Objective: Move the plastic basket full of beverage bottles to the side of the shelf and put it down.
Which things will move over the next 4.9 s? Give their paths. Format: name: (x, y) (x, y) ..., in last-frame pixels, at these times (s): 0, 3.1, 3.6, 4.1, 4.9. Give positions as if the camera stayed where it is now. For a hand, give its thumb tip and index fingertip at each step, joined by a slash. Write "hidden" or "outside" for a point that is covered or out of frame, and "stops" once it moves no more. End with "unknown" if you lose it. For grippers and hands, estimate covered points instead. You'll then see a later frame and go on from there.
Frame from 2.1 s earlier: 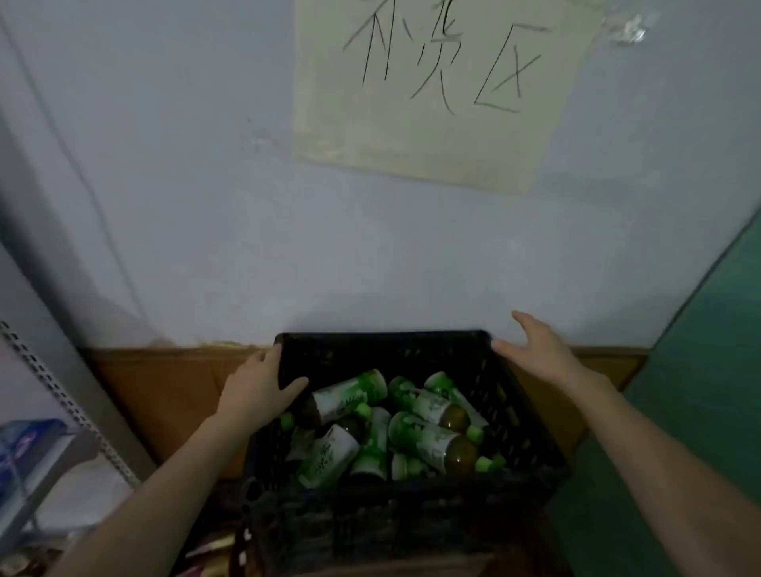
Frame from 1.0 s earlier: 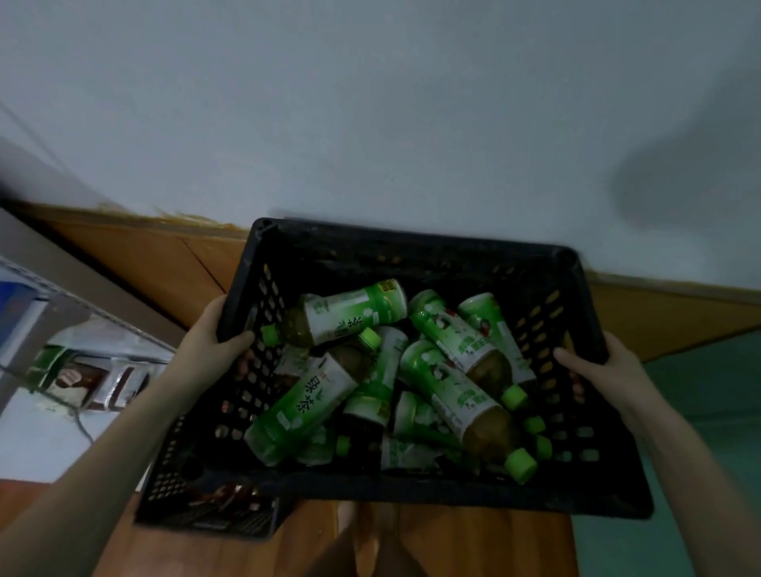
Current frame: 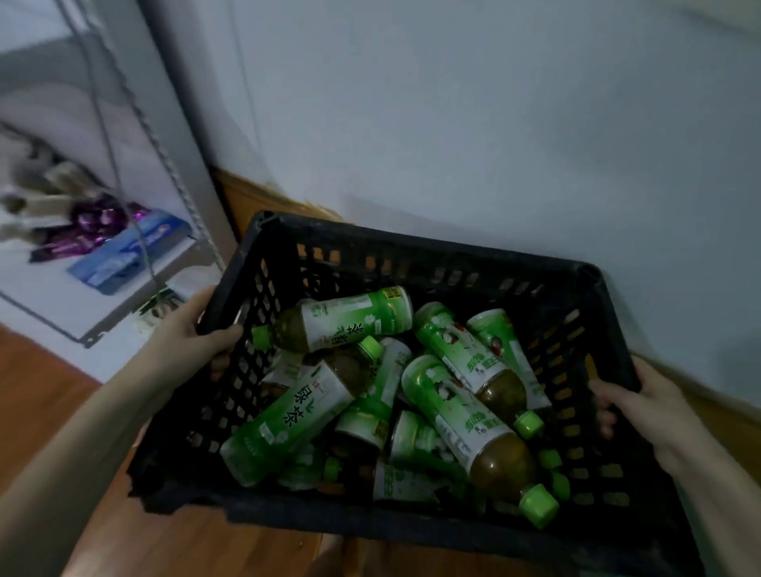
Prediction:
black plastic basket: (416, 399) outside outside outside outside
right hand: (591, 384)/(591, 365) outside outside outside outside

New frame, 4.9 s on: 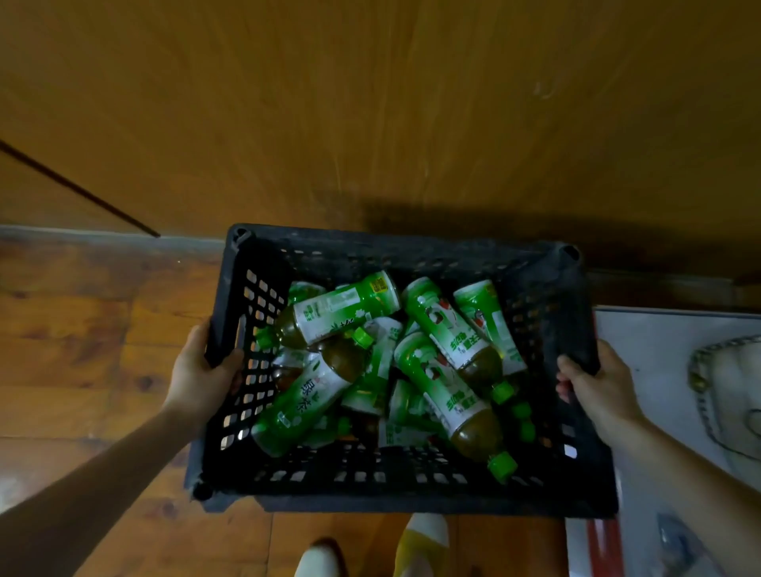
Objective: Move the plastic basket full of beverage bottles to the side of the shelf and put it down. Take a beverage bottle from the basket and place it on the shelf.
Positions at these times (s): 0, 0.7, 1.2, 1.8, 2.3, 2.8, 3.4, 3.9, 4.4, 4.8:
black plastic basket: (402, 371) (401, 326) (401, 326) (401, 326) (401, 326) (401, 326) hidden hidden hidden hidden
green tea bottle: (312, 391) (312, 391) (333, 345) (259, 348) hidden hidden hidden hidden hidden hidden
green tea bottle: (452, 402) (452, 402) (446, 362) (505, 366) hidden hidden hidden hidden hidden hidden
left hand: (235, 353)/(228, 321) (279, 358)/(263, 311) (334, 378)/(305, 339) (317, 378)/(271, 321) unknown
right hand: (563, 357)/(564, 345) (545, 343)/(562, 333) (445, 410)/(484, 376) (524, 449)/(566, 337) unknown

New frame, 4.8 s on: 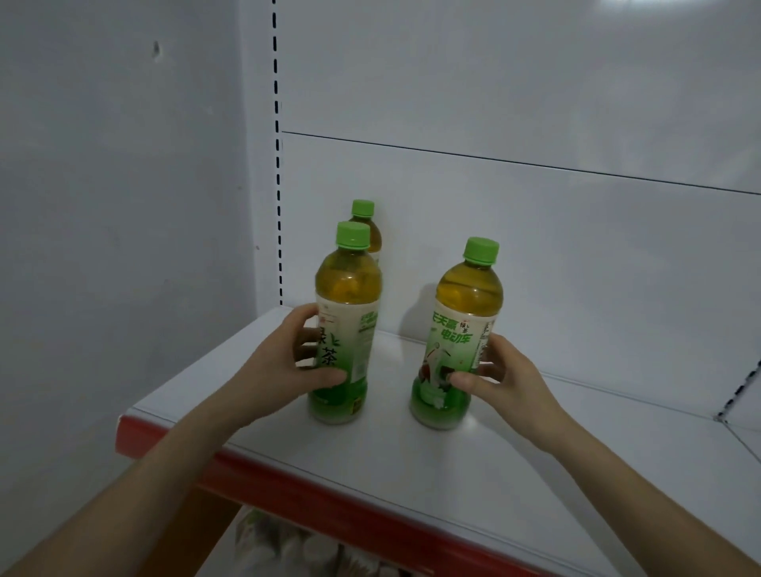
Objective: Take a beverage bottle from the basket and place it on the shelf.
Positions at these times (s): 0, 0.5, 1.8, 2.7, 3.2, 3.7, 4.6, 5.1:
green tea bottle: (346, 324) (398, 300) (407, 286) stops
green tea bottle: (458, 335) (474, 332) (492, 329) (490, 314) (495, 311) (498, 311) (473, 296) (472, 297)
left hand: (346, 374)/(338, 309) (405, 355)/(378, 317) (412, 334)/(390, 323) (406, 381)/(390, 362) stops
right hand: (449, 372)/(460, 331) (466, 367)/(476, 329) (481, 367)/(490, 329) (478, 366)/(498, 325) (489, 348)/(503, 322) (477, 342)/(501, 323) (456, 333)/(475, 314) (455, 333)/(475, 314)

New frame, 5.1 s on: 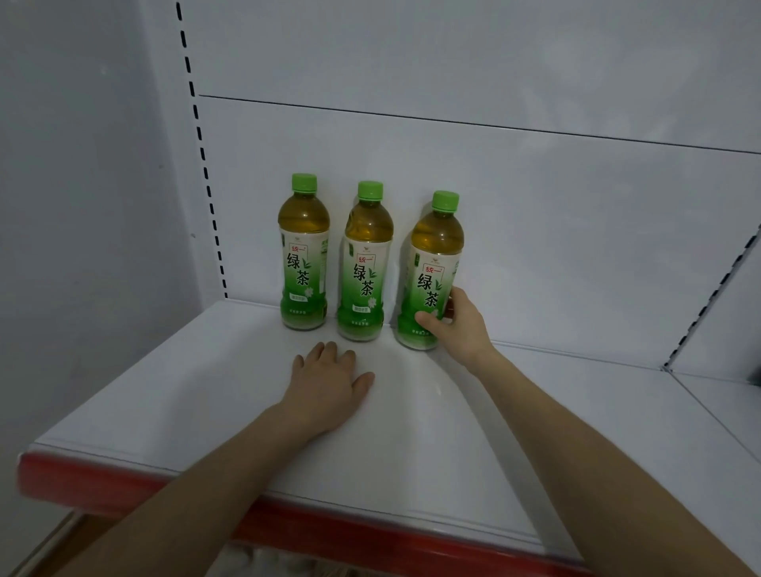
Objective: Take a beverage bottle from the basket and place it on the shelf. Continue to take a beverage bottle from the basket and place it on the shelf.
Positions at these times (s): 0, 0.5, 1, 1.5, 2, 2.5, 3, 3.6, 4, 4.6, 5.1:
green tea bottle: hidden hidden hidden outside outside outside outside outside outside (577, 502) (582, 369)
green tea bottle: hidden hidden hidden hidden outside outside outside outside hidden outside (371, 422)
left hand: (369, 371)/(350, 351) (376, 377)/(347, 346) outside unknown
right hand: (416, 312)/(435, 290) (420, 341)/(433, 325) outside outside outside outside outside outside outside (574, 435)/(577, 355) (534, 321)/(515, 275)

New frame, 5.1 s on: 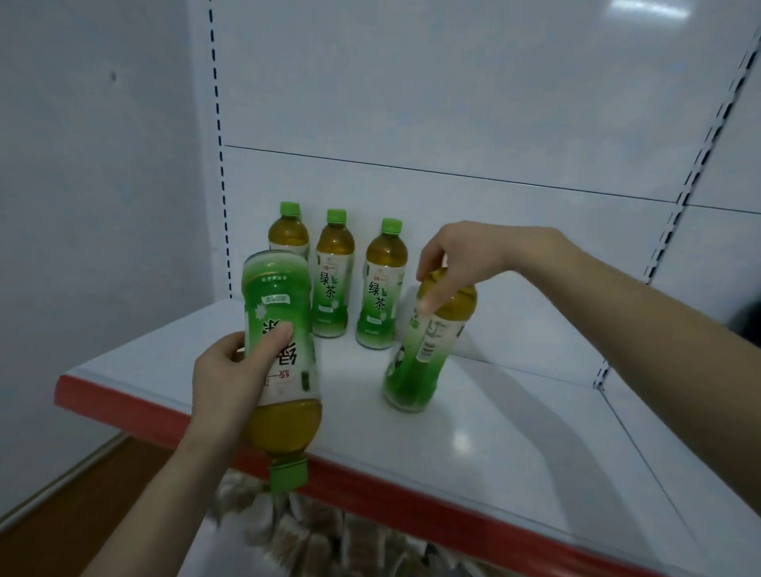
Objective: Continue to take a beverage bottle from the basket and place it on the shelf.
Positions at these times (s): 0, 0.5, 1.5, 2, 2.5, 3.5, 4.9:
green tea bottle: (430, 337) (421, 325) (425, 313) (425, 312) (430, 298) (429, 294) (437, 296)
green tea bottle: (282, 363) (293, 339) (308, 339) (309, 338) (291, 346) stops
left hand: (286, 323)/(286, 340) (295, 306)/(295, 319) (310, 311)/(309, 319) (308, 310)/(306, 319) (292, 316)/(288, 325) stops
right hand: (414, 307)/(416, 278) (415, 305)/(463, 267) (420, 356)/(421, 316) (408, 342)/(436, 317) (427, 329)/(436, 307) (429, 327)/(432, 306) (416, 333)/(434, 325)

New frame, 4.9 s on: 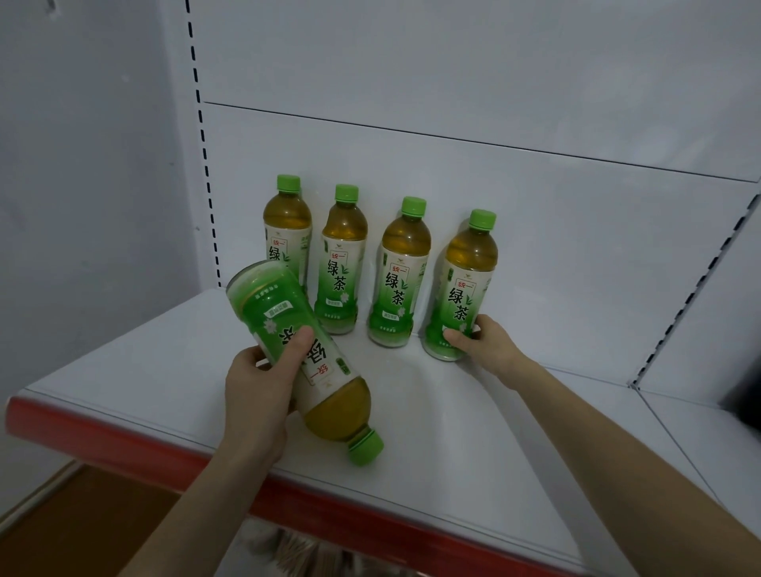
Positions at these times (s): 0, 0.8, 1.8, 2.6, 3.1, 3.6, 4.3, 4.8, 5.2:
green tea bottle: (304, 359) (395, 344) (560, 327) (534, 301) (539, 301) (540, 304) (536, 336) hidden hidden
left hand: (307, 328)/(296, 335) (320, 274)/(325, 270) (462, 438)/(428, 381) (486, 449)/(431, 387) (486, 447)/(431, 386) (482, 441)/(430, 390) outside/(101, 528) unknown
right hand: (440, 331)/(457, 319) (469, 400)/(467, 360) (548, 330)/(585, 270) (523, 304)/(548, 250) (528, 305)/(555, 253) (527, 318)/(543, 294) (220, 414)/(250, 343) outside outside

